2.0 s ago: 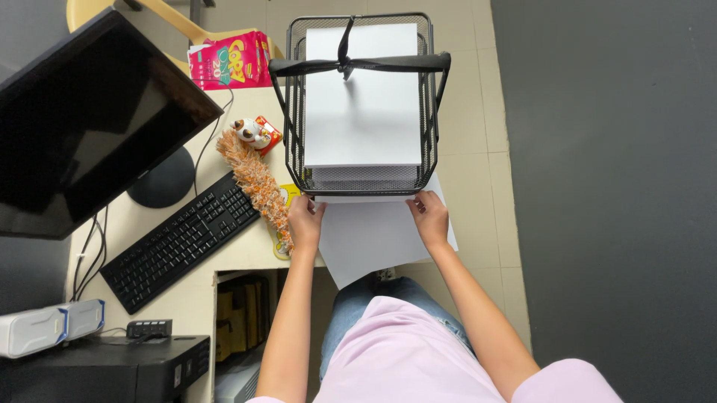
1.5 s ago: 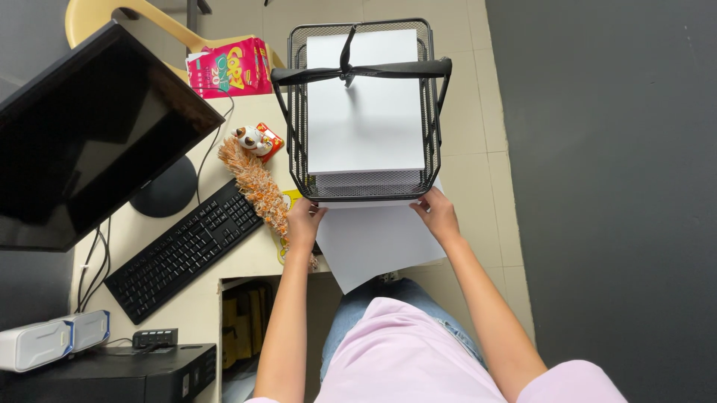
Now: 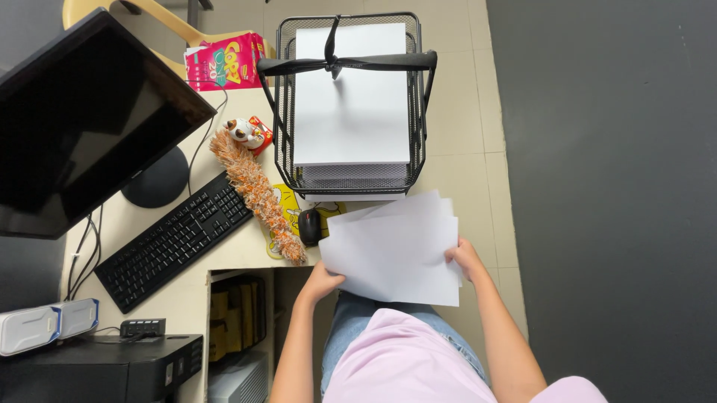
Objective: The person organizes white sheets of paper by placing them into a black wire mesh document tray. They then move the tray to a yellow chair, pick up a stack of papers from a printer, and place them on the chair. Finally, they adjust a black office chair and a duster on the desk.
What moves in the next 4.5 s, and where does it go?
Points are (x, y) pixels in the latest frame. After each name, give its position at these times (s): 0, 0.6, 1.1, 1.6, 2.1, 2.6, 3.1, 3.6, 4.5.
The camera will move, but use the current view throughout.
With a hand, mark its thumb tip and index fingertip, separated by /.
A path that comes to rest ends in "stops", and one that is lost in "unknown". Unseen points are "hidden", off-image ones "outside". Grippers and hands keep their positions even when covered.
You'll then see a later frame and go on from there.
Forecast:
thin bunch of loose white sheets: (392, 249) (389, 227) (392, 217) (356, 233) (277, 318) outside outside outside outside
left hand: (343, 276)/(344, 263) (334, 246)/(326, 231) (338, 241)/(336, 234) (313, 259)/(310, 256) (249, 367)/(246, 360) outside outside outside outside
right hand: (446, 256)/(442, 244) (443, 225)/(439, 210) (434, 222)/(432, 217) (412, 230)/(409, 230) (320, 267)/(322, 265) outside outside outside outside

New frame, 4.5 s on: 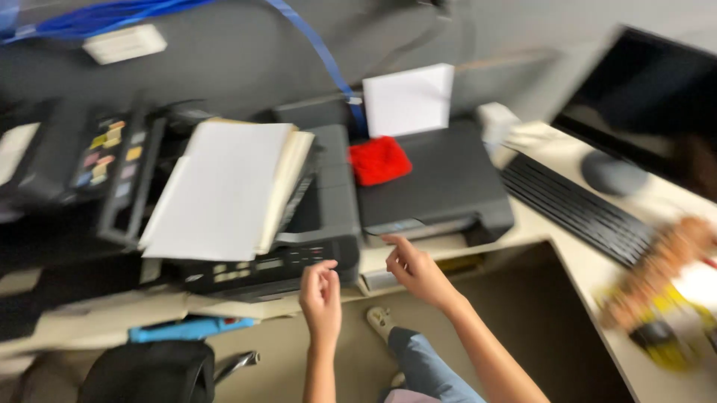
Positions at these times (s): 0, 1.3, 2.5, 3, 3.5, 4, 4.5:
left hand: (334, 272)/(334, 266) outside outside outside outside outside outside
right hand: (391, 264)/(384, 238) outside outside outside outside outside outside

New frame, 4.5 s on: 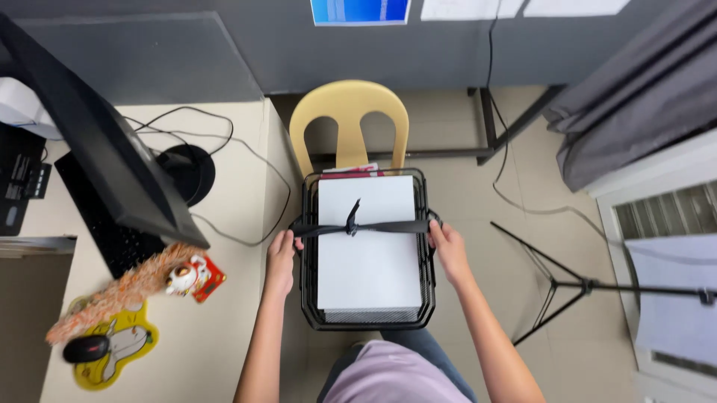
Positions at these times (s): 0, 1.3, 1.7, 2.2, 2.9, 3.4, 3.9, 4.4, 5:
black wire mesh document tray: (367, 249) (351, 179) (352, 179) (358, 179) (358, 179) hidden hidden hidden hidden
left hand: (290, 232)/(298, 242) (293, 151)/(300, 158) (296, 164)/(289, 160) (305, 228)/(297, 219) outside outside outside outside outside
right hand: (433, 219)/(431, 235) (391, 134)/(391, 149) (388, 142)/(399, 128) (319, 222)/(307, 196) outside outside outside outside outside

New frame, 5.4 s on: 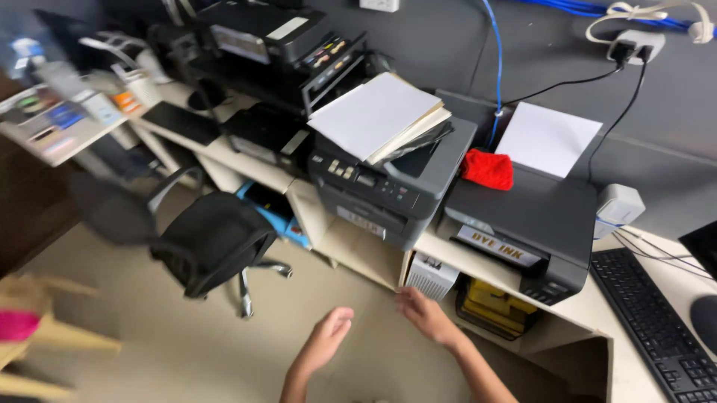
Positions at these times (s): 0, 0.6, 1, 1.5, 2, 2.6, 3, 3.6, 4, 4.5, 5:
thin bunch of loose white sheets: (373, 114) (373, 114) (380, 122) (392, 124) (389, 113) (391, 72) (383, 73) (385, 92) (386, 138) (361, 174) (270, 273)
stack of papers and brown folders: (382, 122) (382, 122) (384, 127) (395, 127) (391, 114) (395, 72) (389, 69) (392, 82) (398, 92) (362, 175) (271, 274)
left hand: (348, 325)/(351, 316) (351, 119)/(354, 112) (362, 109)/(354, 101) (370, 112)/(363, 103) (367, 102)/(369, 105) (356, 74)/(362, 68) (360, 70)/(362, 59) (360, 91)/(362, 84) (351, 104)/(358, 109) (334, 175)/(336, 179) (242, 287)/(247, 291)
right hand: (404, 307)/(399, 293) (421, 152)/(427, 153) (405, 136)/(432, 142) (415, 134)/(426, 137) (408, 122)/(432, 115) (407, 100)/(442, 80) (403, 85)/(435, 72) (408, 104)/(430, 102) (427, 148)/(433, 143) (392, 178)/(404, 189) (300, 258)/(310, 261)

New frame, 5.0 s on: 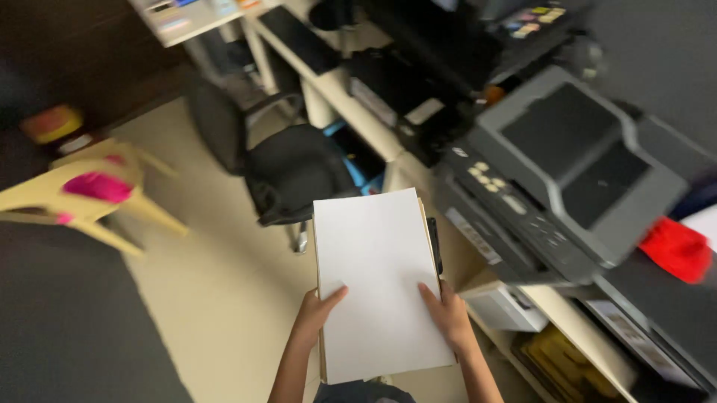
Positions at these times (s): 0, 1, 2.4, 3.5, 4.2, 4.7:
thin bunch of loose white sheets: (379, 284) (125, 261) (57, 172) (98, 175) stops
stack of papers and brown folders: (379, 284) (129, 260) (59, 172) (98, 173) stops
black office chair: (280, 168) (280, 168) (280, 168) (280, 168) (280, 168) (305, 168)
left hand: (345, 289)/(345, 288) (66, 279)/(82, 286) (44, 177)/(48, 185) (68, 173)/(72, 174) (115, 130)/(125, 131) (194, 108)/(207, 112)
right hand: (422, 286)/(427, 287) (130, 234)/(149, 236) (67, 135)/(61, 136) (54, 157)/(51, 140) (109, 125)/(117, 108) (223, 159)/(234, 156)

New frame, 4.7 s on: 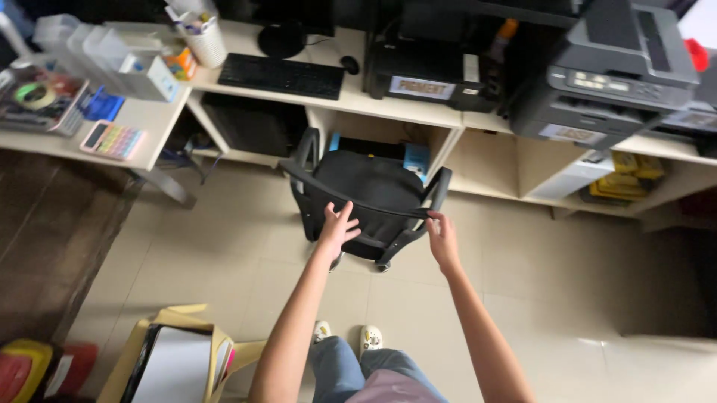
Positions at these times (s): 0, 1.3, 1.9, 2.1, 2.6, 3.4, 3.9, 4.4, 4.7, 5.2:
black office chair: (365, 199) (316, 210) (271, 205) (258, 202) (250, 199) (266, 196) (266, 196) hidden hidden hidden
left hand: (350, 203)/(333, 202) (297, 221)/(304, 226) (218, 204)/(217, 205) (193, 200)/(189, 202) (184, 198)/(182, 203) (384, 227)/(383, 226) (496, 239)/(494, 239) (577, 218)/(574, 221) (658, 205)/(653, 208) outside
right hand: (427, 222)/(431, 213) (373, 203)/(369, 199) (301, 197)/(297, 198) (276, 195)/(271, 199) (262, 190)/(267, 193) (393, 233)/(398, 227) (514, 252)/(516, 245) (631, 244)/(632, 240) outside outside

